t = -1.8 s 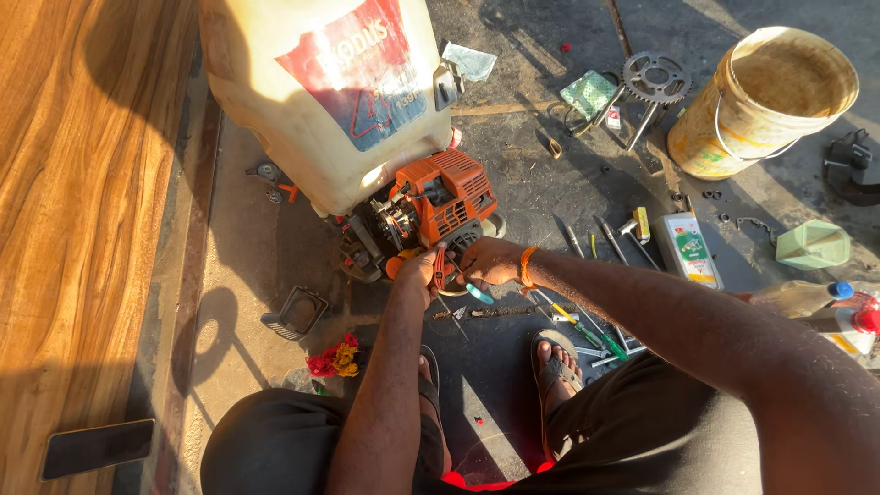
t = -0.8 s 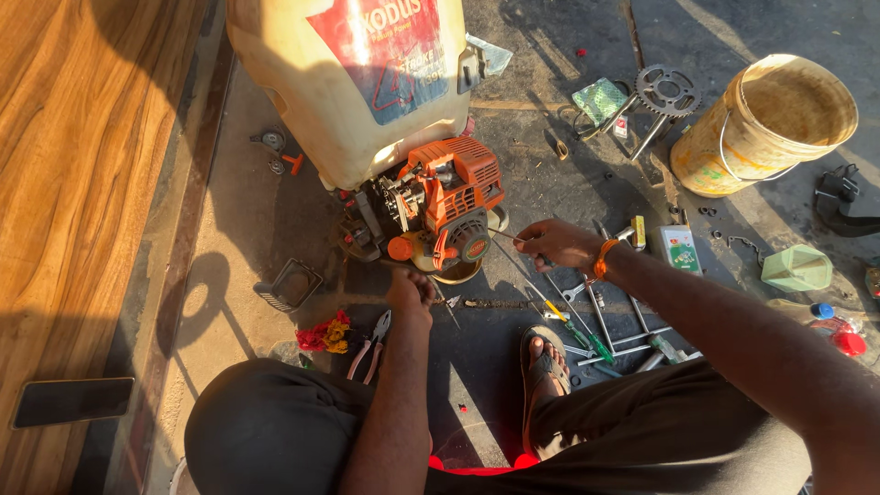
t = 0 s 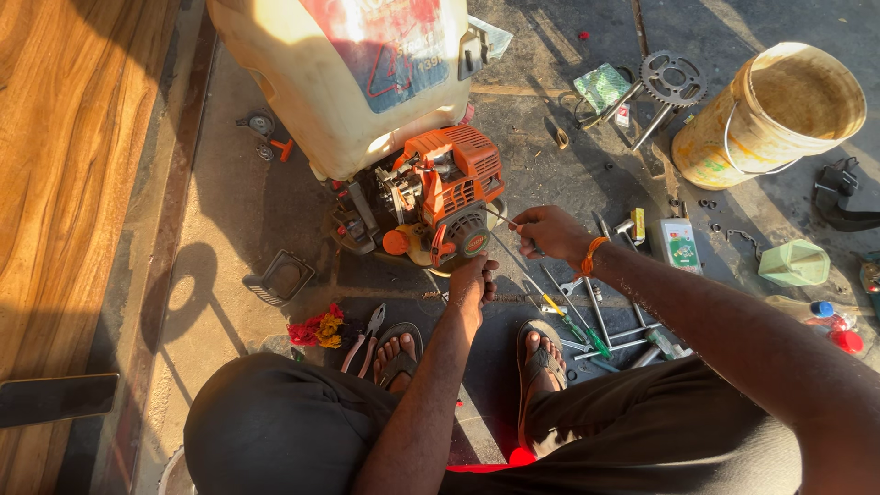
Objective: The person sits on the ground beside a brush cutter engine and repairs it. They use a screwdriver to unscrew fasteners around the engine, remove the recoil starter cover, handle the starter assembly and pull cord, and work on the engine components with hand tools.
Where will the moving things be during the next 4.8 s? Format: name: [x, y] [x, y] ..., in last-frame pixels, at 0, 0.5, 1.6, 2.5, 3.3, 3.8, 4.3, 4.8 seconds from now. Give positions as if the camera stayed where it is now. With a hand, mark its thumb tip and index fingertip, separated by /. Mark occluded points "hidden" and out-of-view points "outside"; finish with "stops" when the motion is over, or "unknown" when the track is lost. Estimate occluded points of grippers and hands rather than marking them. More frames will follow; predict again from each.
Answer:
teal T-handle screwdriver: [509, 223] [504, 220] [496, 226] [477, 239] [488, 229] [482, 238] [491, 241] [492, 234]
left hand: [485, 250]/[498, 267] [476, 250]/[491, 262] [480, 238]/[503, 255] [468, 247]/[464, 257] [462, 230]/[467, 253] [457, 232]/[464, 256] [464, 229]/[466, 266] [462, 225]/[467, 259]
right hand: [512, 226]/[503, 227] [510, 226]/[502, 227] [477, 236]/[497, 222] [479, 244]/[479, 264] [498, 249]/[505, 227] [480, 229]/[482, 248] [473, 233]/[474, 240] [467, 227]/[480, 239]

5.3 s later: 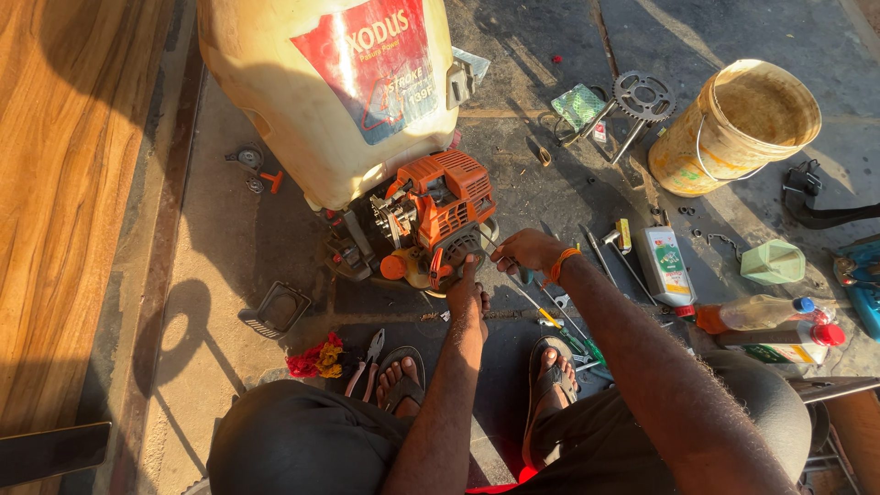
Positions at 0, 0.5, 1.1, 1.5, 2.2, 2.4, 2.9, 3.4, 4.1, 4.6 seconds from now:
teal T-handle screwdriver: [500, 254] [504, 255] [505, 252] [504, 254] [504, 253] [504, 253] [505, 253] [504, 255] [502, 261] [521, 277]
left hand: [470, 245]/[476, 282] [469, 239]/[476, 274] [469, 238]/[475, 274] [469, 238]/[474, 275] [464, 240]/[477, 279] [461, 238]/[477, 275] [462, 239]/[482, 264] [457, 242]/[481, 268] [457, 235]/[478, 267] [461, 241]/[470, 272]
right hand: [484, 248]/[478, 262] [478, 243]/[480, 250] [478, 242]/[479, 250] [473, 233]/[475, 251] [482, 241]/[476, 253] [482, 242]/[479, 250] [473, 235]/[479, 251] [476, 235]/[476, 249] [478, 239]/[483, 247] [502, 260]/[509, 261]

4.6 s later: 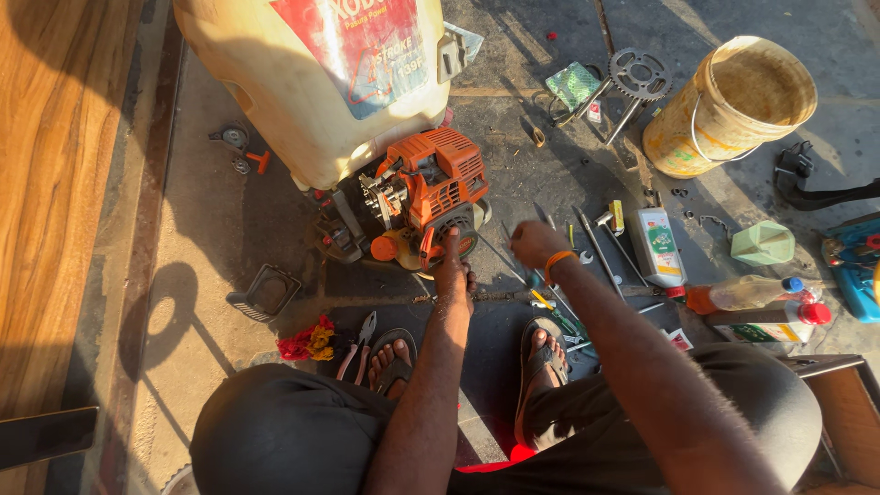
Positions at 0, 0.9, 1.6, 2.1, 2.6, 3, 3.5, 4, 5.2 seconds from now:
teal T-handle screwdriver: [514, 258] [507, 323] stops
grey recoil starter cover with orange pull handle: [452, 235] [454, 230] [461, 220] [465, 221] [461, 222] [460, 236] [515, 249] [541, 269] [557, 271]
left hand: [453, 221]/[463, 253] [453, 209]/[470, 243] [463, 197]/[485, 231] [468, 200]/[491, 233] [464, 199]/[485, 235] [447, 226]/[481, 248] [498, 239]/[528, 271] [515, 244]/[536, 277] [532, 230]/[571, 258]
right hand: [495, 241]/[502, 241] [464, 200]/[472, 209] [472, 194]/[480, 205] [476, 194]/[485, 203] [473, 204]/[482, 204] [474, 265]/[480, 256] [521, 217]/[540, 207] [546, 250]/[543, 239] [707, 115]/[699, 135]

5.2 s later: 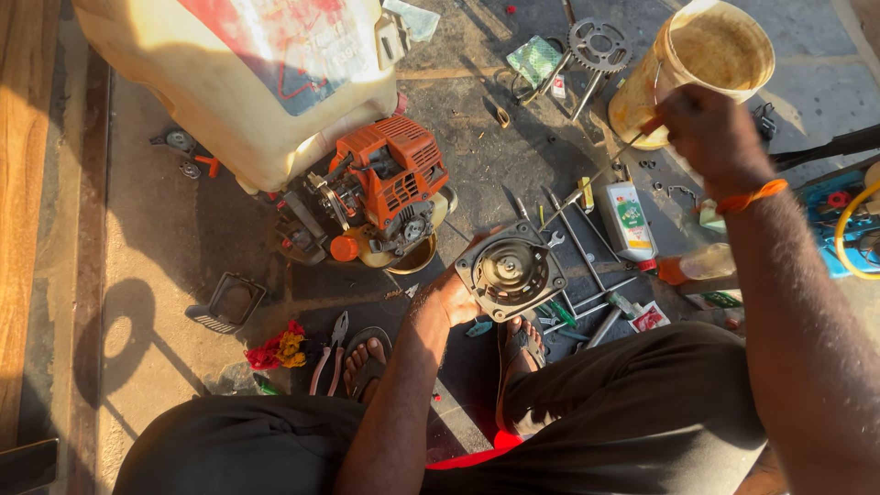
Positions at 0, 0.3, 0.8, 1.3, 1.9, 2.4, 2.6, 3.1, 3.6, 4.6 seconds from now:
grey recoil starter cover with orange pull handle: [510, 269] [512, 264] [510, 267] [499, 260] [490, 250] [500, 258] [502, 254] [509, 253] [507, 259] [299, 290]
left hand: [481, 229]/[524, 254] [484, 226]/[524, 240] [490, 229]/[525, 248] [477, 238]/[507, 256] [471, 223]/[497, 233] [485, 230]/[508, 237] [482, 237]/[506, 247] [480, 225]/[520, 243] [480, 224]/[524, 241] [305, 252]/[322, 258]
right hand: [650, 94]/[646, 116] [565, 169]/[570, 190] [655, 110]/[647, 122] [543, 193]/[547, 212] [514, 203]/[509, 202] [541, 189]/[532, 197] [551, 189]/[527, 164] [534, 204]/[532, 204] [641, 116]/[623, 123] [642, 127]/[639, 135]

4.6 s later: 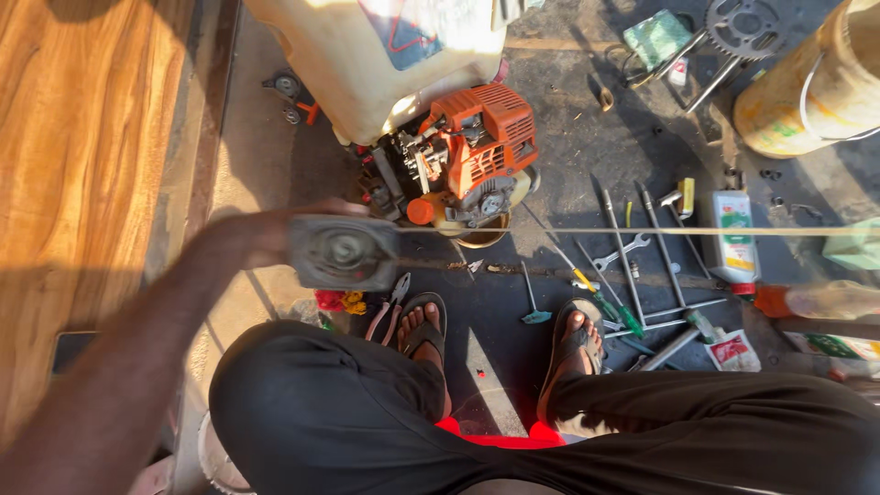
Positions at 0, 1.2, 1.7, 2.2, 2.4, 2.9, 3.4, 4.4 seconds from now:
grey recoil starter cover with orange pull handle: [344, 253] [390, 250] [361, 214] [371, 220] [385, 219] [428, 217] [483, 228] [540, 263]
left hand: [353, 216]/[371, 225] [410, 257]/[384, 225] [373, 251]/[356, 182] [384, 256]/[362, 181] [389, 263]/[367, 177] [439, 270]/[411, 170] [501, 284]/[478, 173] [548, 265]/[531, 230]
right hand: [766, 133]/[760, 143] outside unknown

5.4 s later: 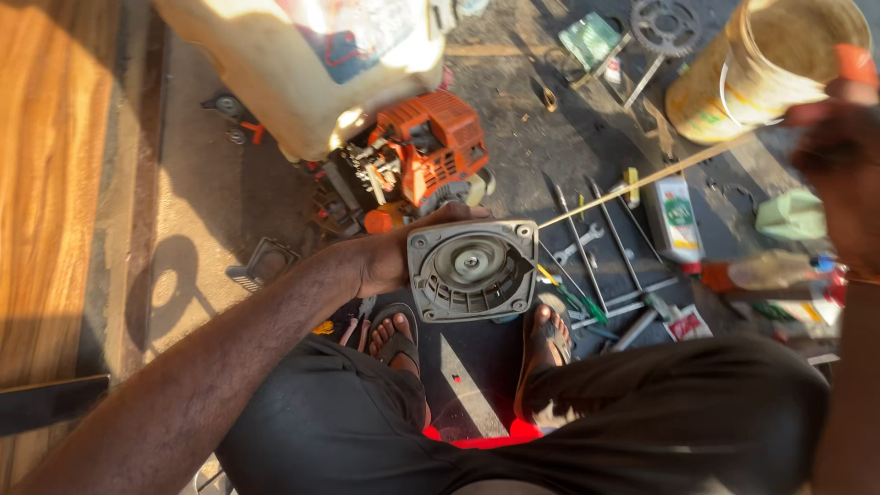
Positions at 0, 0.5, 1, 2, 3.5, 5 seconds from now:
grey recoil starter cover with orange pull handle: [473, 269] [505, 271] [515, 255] [497, 280] [493, 262] [511, 271]
left hand: [475, 222]/[498, 228] [503, 210]/[535, 245] [502, 194]/[523, 262] [491, 224]/[502, 267] [483, 208]/[498, 213] [488, 206]/[514, 225]
right hand: [788, 116]/[761, 104] [618, 184]/[592, 190] [593, 212]/[565, 197] [566, 217]/[543, 216] [624, 191]/[597, 188] [636, 190]/[621, 191]

